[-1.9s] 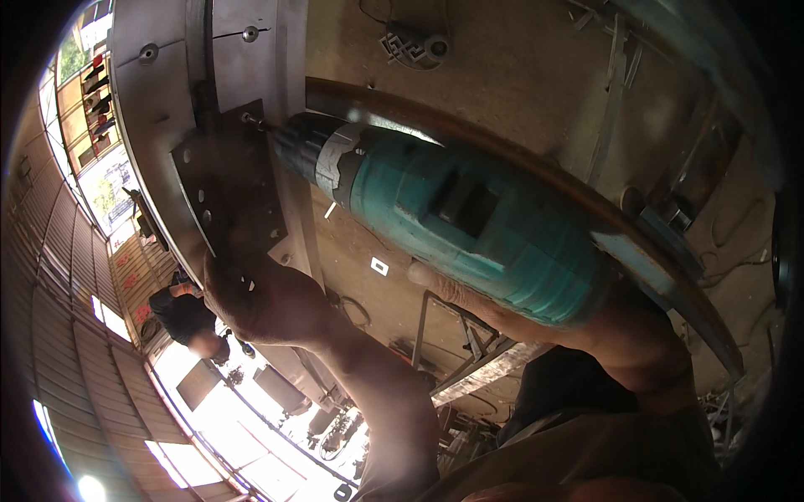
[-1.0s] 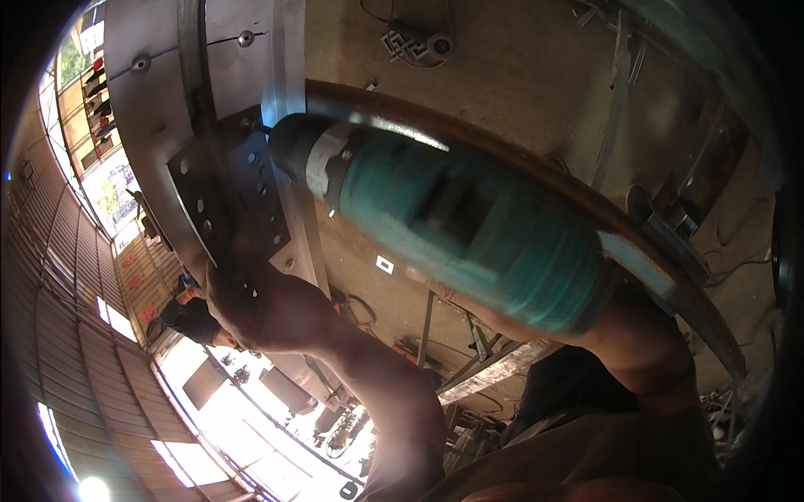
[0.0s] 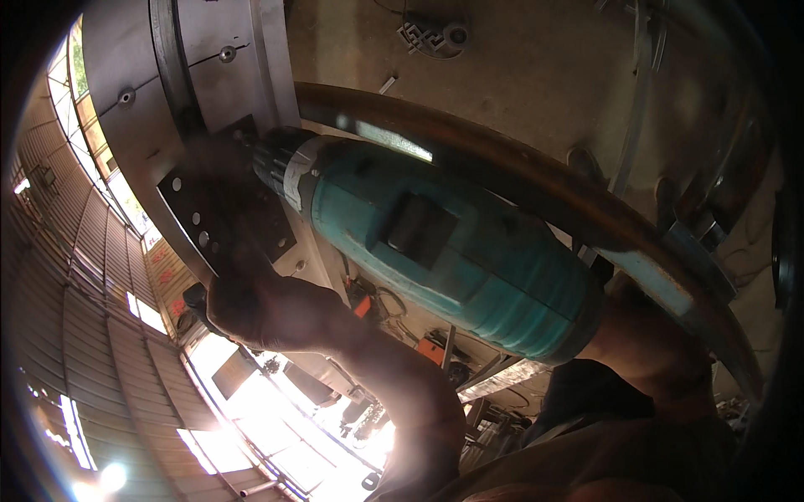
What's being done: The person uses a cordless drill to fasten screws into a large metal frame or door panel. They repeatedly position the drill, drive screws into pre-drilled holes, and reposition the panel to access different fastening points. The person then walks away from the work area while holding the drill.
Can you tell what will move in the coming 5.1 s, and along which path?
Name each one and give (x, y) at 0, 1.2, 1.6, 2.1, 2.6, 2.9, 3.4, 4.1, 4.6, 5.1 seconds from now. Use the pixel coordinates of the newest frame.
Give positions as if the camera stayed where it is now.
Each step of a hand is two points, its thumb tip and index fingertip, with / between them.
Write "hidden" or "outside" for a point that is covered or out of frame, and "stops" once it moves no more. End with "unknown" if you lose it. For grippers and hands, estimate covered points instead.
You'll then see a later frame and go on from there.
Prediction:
teal cordless drill: (430, 248) (435, 193) (436, 183) (430, 193) (431, 181) (430, 181) (431, 186) (431, 180) (430, 175) (439, 200)
black metal hinge with holes: (227, 207) (222, 180) (216, 167) (215, 181) (206, 184) (204, 185) (203, 171) (204, 175) (200, 179) (204, 171)
left hand: (235, 253)/(226, 263) (229, 219)/(199, 249) (215, 208)/(199, 232) (209, 212)/(186, 244) (208, 213)/(193, 238) (205, 215)/(189, 241) (206, 208)/(180, 234) stops
right hand: (416, 306)/(398, 249) (406, 251)/(403, 226) (395, 235)/(408, 225) (389, 231)/(411, 230) (388, 219)/(401, 212) (388, 216)/(403, 213) (388, 221)/(405, 220) (391, 216)/(406, 212) (393, 211)/(413, 209) (391, 224)/(413, 231)

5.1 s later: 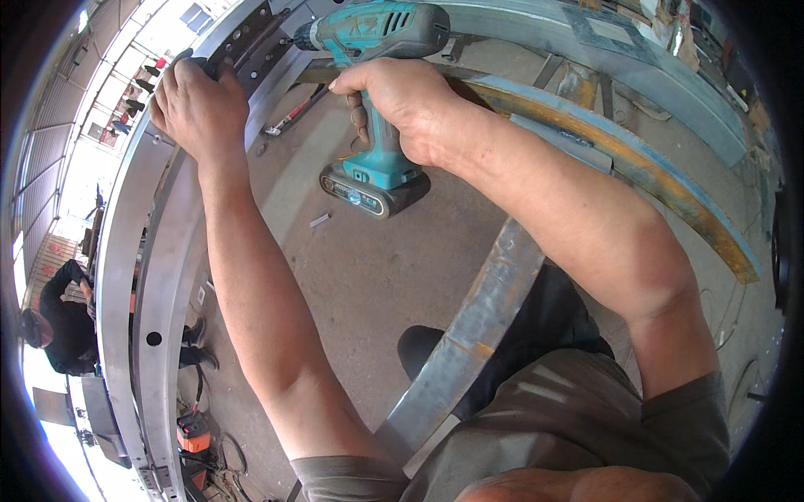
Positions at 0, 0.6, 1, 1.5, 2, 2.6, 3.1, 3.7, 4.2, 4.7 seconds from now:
teal cordless drill: (377, 58) (382, 59) (379, 58) (378, 57) (377, 61) (376, 74) (371, 78) (377, 107) (380, 117) (377, 118)
left hand: (222, 63)/(196, 63) (221, 61)/(193, 61) (221, 61)/(194, 58) (219, 62)/(193, 59) (221, 60)/(197, 59) (226, 69)/(213, 60) (252, 86)/(225, 59) (255, 73)/(220, 41) (251, 70)/(217, 34) (253, 68)/(220, 33)

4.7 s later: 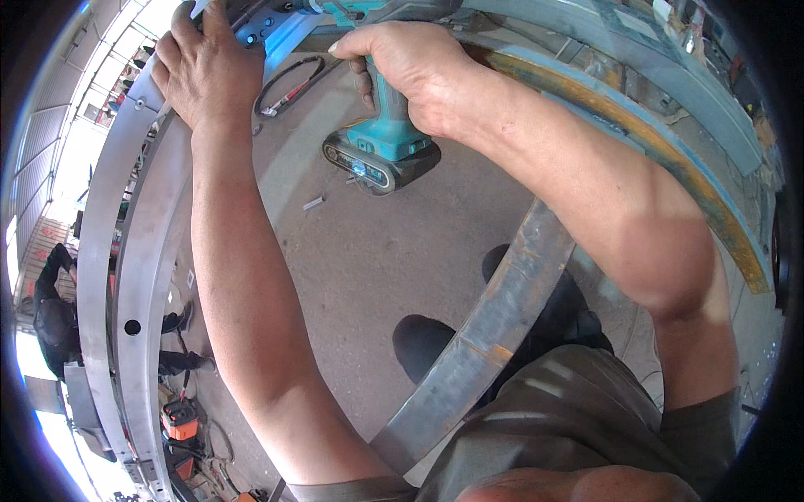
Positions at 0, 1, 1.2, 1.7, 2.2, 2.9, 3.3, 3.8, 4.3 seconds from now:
teal cordless drill: (388, 85) (388, 95) (390, 95) (388, 95) (376, 89) (378, 90) (381, 95) (409, 121) (475, 116)
black metal hinge with holes: (246, 15) (246, 26) (247, 30) (245, 37) (244, 32) (245, 28) (243, 32) (242, 25) (245, 17)
left hand: (252, 33)/outside (249, 36)/(216, 2) (243, 39)/(216, 2) (237, 43)/(214, 6) (251, 34)/outside (244, 39)/(210, 3) (249, 34)/outside (246, 37)/(209, 0) (248, 43)/(206, 6)
right hand: (333, 49)/(346, 64) (328, 53)/(339, 62) (338, 50)/(343, 64) (335, 44)/(340, 57) (336, 43)/(342, 54) (325, 53)/(334, 61) (330, 57)/(334, 69) (365, 71)/(362, 90) (430, 122)/(432, 144)

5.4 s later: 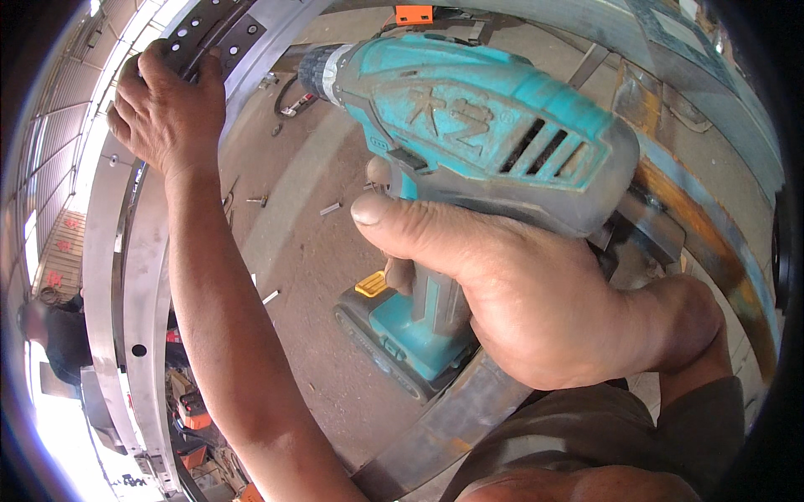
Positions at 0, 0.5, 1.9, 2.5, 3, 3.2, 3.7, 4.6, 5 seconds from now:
teal cordless drill: (452, 182) (447, 184) (327, 56) (331, 58) (332, 61) (333, 60) (333, 65) (334, 84) (334, 87)
black metal hinge with holes: (214, 33) (213, 34) (216, 31) (216, 30) (213, 31) (214, 30) (215, 30) (228, 27) (229, 27)
left hand: (209, 51)/(158, 42) (206, 52)/(159, 41) (216, 51)/(160, 36) (215, 47)/(159, 32) (214, 47)/(161, 31) (217, 46)/(162, 27) stops
right hand: (381, 196)/(374, 218) (376, 200)/(376, 219) (274, 88)/(280, 90) (286, 85)/(292, 90) (284, 87)/(291, 88) (283, 85)/(291, 86) stops

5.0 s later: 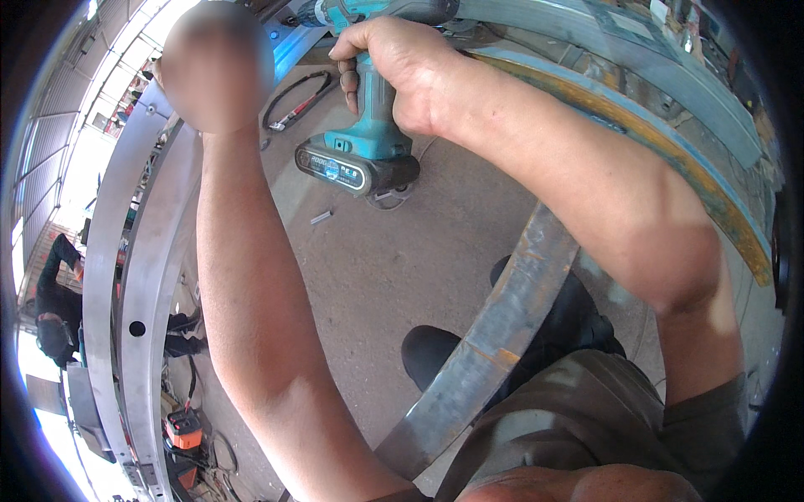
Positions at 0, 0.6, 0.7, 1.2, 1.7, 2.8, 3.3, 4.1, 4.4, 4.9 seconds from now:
teal cordless drill: (374, 65) (372, 92) (370, 96) (374, 105) (369, 106) (373, 96) (372, 55) (377, 46) stops
black metal hinge with holes: (269, 15) (244, 21) (243, 26) (236, 35) (230, 39) (244, 41) (249, 34) stops
left hand: (252, 31)/(211, 1) (246, 32)/(205, 4) (246, 30)/(203, 2) (220, 53)/(192, 21) (216, 59)/(172, 46) (217, 48)/(189, 51) (221, 46)/(192, 51) stops

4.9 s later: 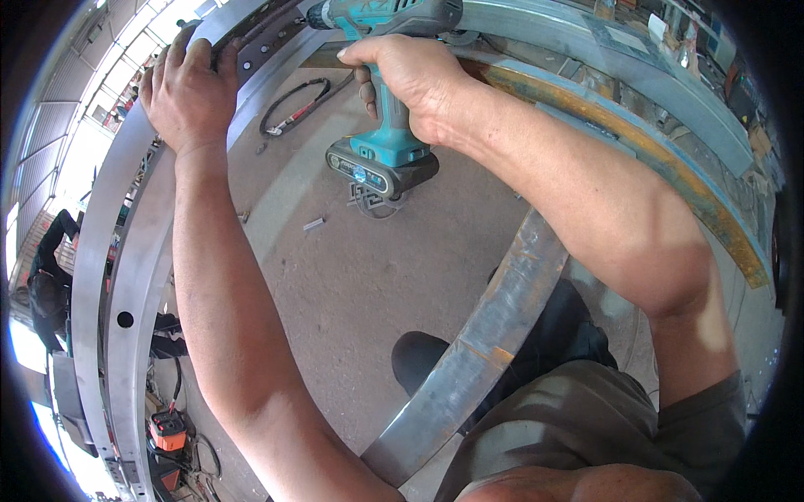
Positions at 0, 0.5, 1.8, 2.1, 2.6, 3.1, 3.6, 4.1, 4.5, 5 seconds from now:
teal cordless drill: (388, 51) (388, 55) (388, 58) (389, 58) (388, 58) (387, 60) (401, 50) (400, 32) (418, 17) (432, 22)
black metal hinge with holes: (260, 33) (259, 34) (259, 36) (260, 35) (260, 36) (260, 37) (265, 48) (287, 39) (270, 55) (270, 55)
left hand: (233, 41)/(204, 47) (230, 44)/(198, 45) (231, 46)/(200, 47) (231, 46)/(200, 47) (231, 47)/(201, 49) (232, 49)/(202, 50) (241, 64)/(217, 62) (247, 88)/(246, 57) (226, 133)/(212, 96) (215, 340)/(196, 329)
right hand: (342, 58)/(348, 70) (342, 59)/(347, 69) (341, 67)/(347, 75) (342, 66)/(348, 75) (343, 66)/(347, 76) (341, 65)/(345, 75) (353, 43)/(361, 56) (361, 33)/(373, 31) outside (405, 34)/(379, 45)

